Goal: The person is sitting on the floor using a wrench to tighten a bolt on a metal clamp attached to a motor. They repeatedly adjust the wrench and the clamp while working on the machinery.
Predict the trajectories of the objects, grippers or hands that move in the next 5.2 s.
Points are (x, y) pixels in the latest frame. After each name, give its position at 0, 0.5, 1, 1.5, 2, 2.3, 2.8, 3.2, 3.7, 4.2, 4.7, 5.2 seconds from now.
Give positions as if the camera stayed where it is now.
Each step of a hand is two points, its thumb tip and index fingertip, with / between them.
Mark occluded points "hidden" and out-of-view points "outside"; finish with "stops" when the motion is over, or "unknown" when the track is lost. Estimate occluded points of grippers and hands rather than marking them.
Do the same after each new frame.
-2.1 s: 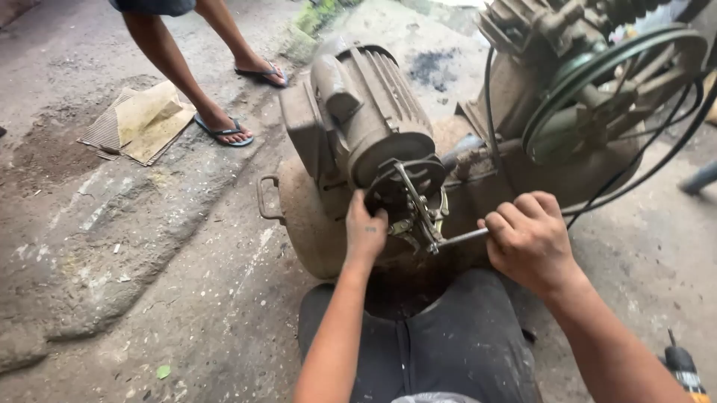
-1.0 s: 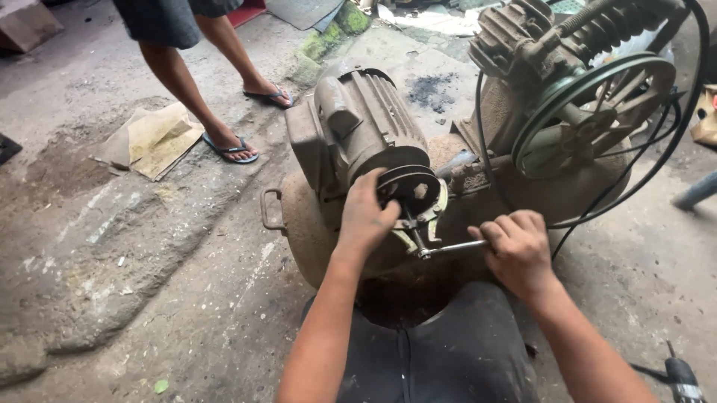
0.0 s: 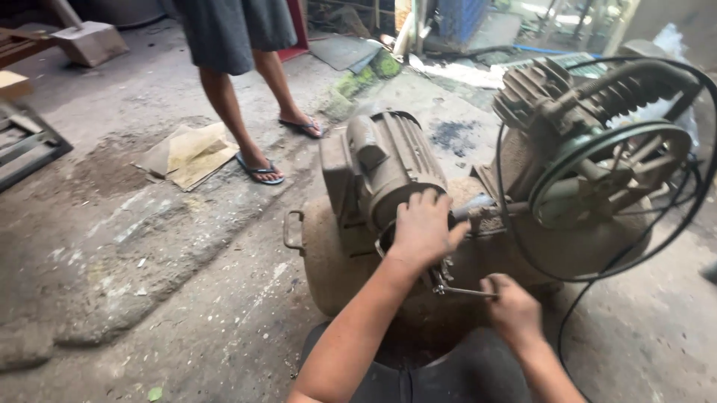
silver socket wrench: (468, 292) (472, 291) (453, 295) (473, 294) (442, 308) (467, 294) (465, 298) (456, 300) (475, 290) (450, 302) (448, 307) (480, 282)
three-jaw metal gear puller clamp: (440, 272) (430, 259) (422, 258) (430, 260) (426, 266) (430, 257) (430, 261) (425, 263) (437, 260) (430, 267) (432, 262) (429, 258)
small dark motor pulley: (409, 241) (417, 233) (417, 228) (421, 232) (417, 234) (424, 227) (418, 230) (416, 234) (434, 232) (419, 233) (428, 228) (426, 227)
left hand: (468, 224)/(447, 202) (389, 255)/(391, 235) (364, 214)/(368, 201) (411, 222)/(412, 215) (402, 264)/(408, 268) (381, 221)/(377, 206) (382, 232)/(390, 232) (369, 236)/(387, 237) (437, 217)/(422, 213) (379, 243)/(394, 243) (414, 211)/(408, 200) (412, 193)/(417, 197)
right hand: (485, 282)/(490, 276) (485, 279)/(500, 300) (466, 296)/(473, 310) (492, 276)/(494, 276) (430, 310)/(430, 326) (482, 287)/(487, 285) (483, 283)/(481, 275) (467, 291)/(467, 287) (500, 271)/(506, 266) (463, 297)/(459, 291) (443, 307)/(445, 305) (517, 261)/(511, 249)

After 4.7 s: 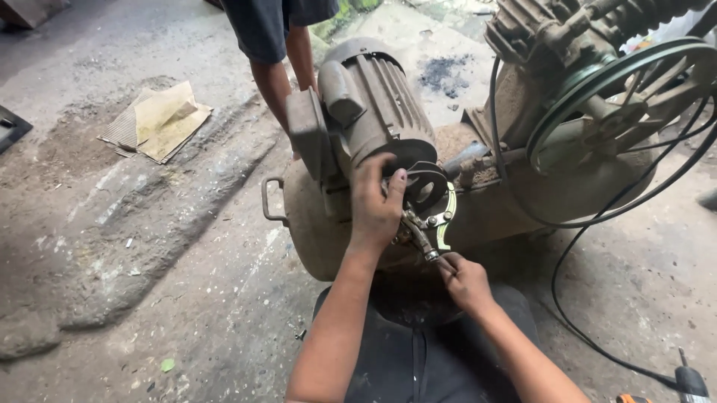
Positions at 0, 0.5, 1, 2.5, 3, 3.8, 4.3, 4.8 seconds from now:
silver socket wrench: (444, 263) (476, 239) (468, 245) (430, 265) (471, 250) (444, 255) (557, 194) (475, 270)
small dark motor pulley: (417, 188) (414, 188) (417, 184) (411, 189) (422, 186) (409, 190) (431, 184) (433, 183)
left hand: (399, 170)/(393, 158) (396, 151)/(402, 154) (389, 170)/(390, 176) (374, 196)/(380, 197) (424, 171)/(410, 145) (349, 202)/(355, 189) (438, 169)/(422, 171) (438, 170)/(428, 162)
right hand: (438, 263)/(441, 261) (516, 214)/(510, 202) (510, 235)/(497, 222) (417, 272)/(414, 277) (503, 230)/(502, 215) (453, 256)/(451, 248) (553, 209)/(553, 213) (505, 267)/(502, 250)

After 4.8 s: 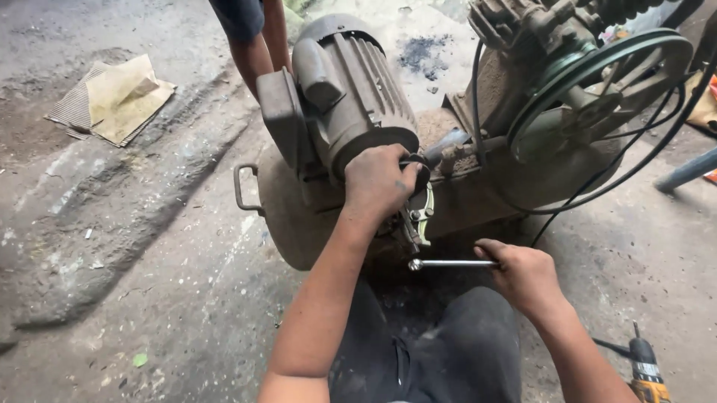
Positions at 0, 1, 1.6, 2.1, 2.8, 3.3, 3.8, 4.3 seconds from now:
silver socket wrench: (455, 263) (460, 252) (456, 246) (393, 273) (434, 250) (440, 250) (399, 261) (534, 219)
three-jaw metal gear puller clamp: (412, 222) (411, 213) (403, 214) (399, 219) (404, 222) (396, 220) (397, 216) (404, 218)
small dark motor pulley: (412, 179) (407, 170) (398, 175) (389, 182) (401, 183) (392, 180) (389, 187) (395, 178)
left hand: (417, 166)/(407, 157) (410, 163)/(402, 157) (392, 163)/(391, 156) (357, 188)/(359, 176) (392, 169)/(380, 166) (395, 164)/(367, 178) (339, 187)/(353, 174) (400, 176)/(383, 161)
right hand: (483, 260)/(481, 243) (481, 233)/(484, 228) (482, 222)/(483, 219) (346, 292)/(354, 315) (454, 253)/(463, 244) (453, 233)/(465, 247) (375, 271)/(380, 282) (527, 220)/(538, 240)

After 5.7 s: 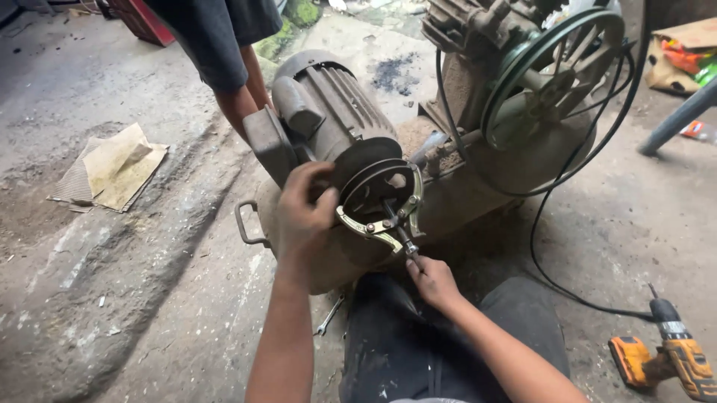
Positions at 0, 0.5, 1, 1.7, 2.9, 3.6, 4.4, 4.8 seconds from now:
silver socket wrench: (417, 257) (437, 246) (402, 266) (421, 258) (452, 239) (442, 255) (457, 234) (455, 241)
three-jaw metal gear puller clamp: (391, 223) (398, 219) (392, 220) (404, 224) (404, 212) (401, 213) (396, 201) (397, 204)
small dark motor pulley: (379, 190) (389, 190) (379, 193) (389, 190) (400, 179) (383, 183) (382, 170) (384, 171)
left hand: (332, 192)/(331, 168) (376, 160)/(369, 180) (331, 193)/(344, 199) (417, 171)/(395, 171) (400, 165)/(398, 161) (351, 195)/(356, 179) (353, 170)/(347, 155) (376, 173)/(366, 167)
right hand: (409, 261)/(414, 275) (454, 234)/(463, 244) (366, 288)/(384, 303) (408, 269)/(413, 283) (484, 210)/(492, 225) (454, 240)/(458, 256) (480, 202)/(493, 220) (480, 212)/(489, 230)

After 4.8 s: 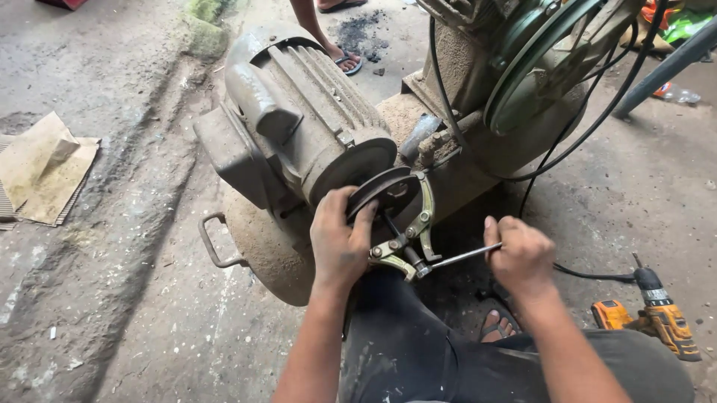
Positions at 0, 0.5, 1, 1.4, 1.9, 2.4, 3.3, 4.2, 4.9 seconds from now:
silver socket wrench: (462, 256) (447, 240) (505, 255) (464, 267) (463, 254) (441, 265) (504, 243) (452, 259) (491, 249)
three-jaw metal gear puller clamp: (404, 238) (400, 238) (410, 238) (412, 237) (416, 238) (405, 243) (412, 242) (413, 242) (417, 259)
small dark motor pulley: (384, 198) (376, 203) (392, 200) (390, 196) (396, 195) (379, 205) (397, 198) (390, 202) (405, 216)
left hand: (375, 201)/(361, 194) (343, 232)/(339, 220) (398, 197)/(380, 172) (376, 206)/(373, 183) (408, 195)/(377, 195) (360, 215)/(352, 210) (419, 185)/(387, 195) (403, 188)/(381, 194) (401, 191)/(388, 168)
right hand: (488, 223)/(498, 242) (441, 264)/(439, 269) (523, 280)/(508, 249) (494, 273)/(488, 267) (489, 253)/(491, 244) (445, 258)/(463, 263) (518, 217)/(543, 241) (458, 240)/(477, 255) (478, 254)/(482, 279)

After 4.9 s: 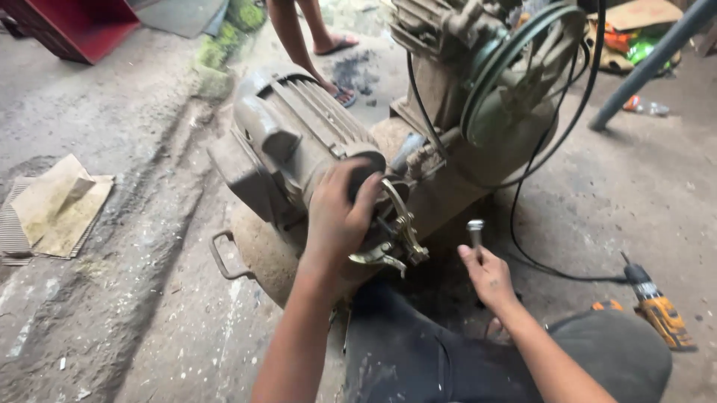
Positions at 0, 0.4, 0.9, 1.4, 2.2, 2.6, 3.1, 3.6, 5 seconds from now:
silver socket wrench: (476, 242) (451, 265) (448, 237) (445, 229) (436, 228) (443, 232) (441, 230) (437, 237) (442, 250)
small dark motor pulley: (387, 201) (388, 199) (393, 202) (396, 185) (382, 196) (387, 195) stops
left hand: (381, 178)/(369, 162) (404, 170)/(392, 172) (399, 166)/(391, 175) (392, 170)/(392, 170) (355, 186)/(366, 173) (364, 178)/(372, 176) (365, 172)/(371, 191) (371, 171)/(371, 179) (369, 171)/(369, 184)
right hand: (465, 247)/(471, 271) (463, 264)/(473, 266) (450, 237)/(473, 220) (442, 229)/(467, 212) (427, 238)/(461, 217) (427, 242)/(459, 228) (429, 240)/(464, 226) (449, 240)/(457, 226) (446, 258)/(455, 249)

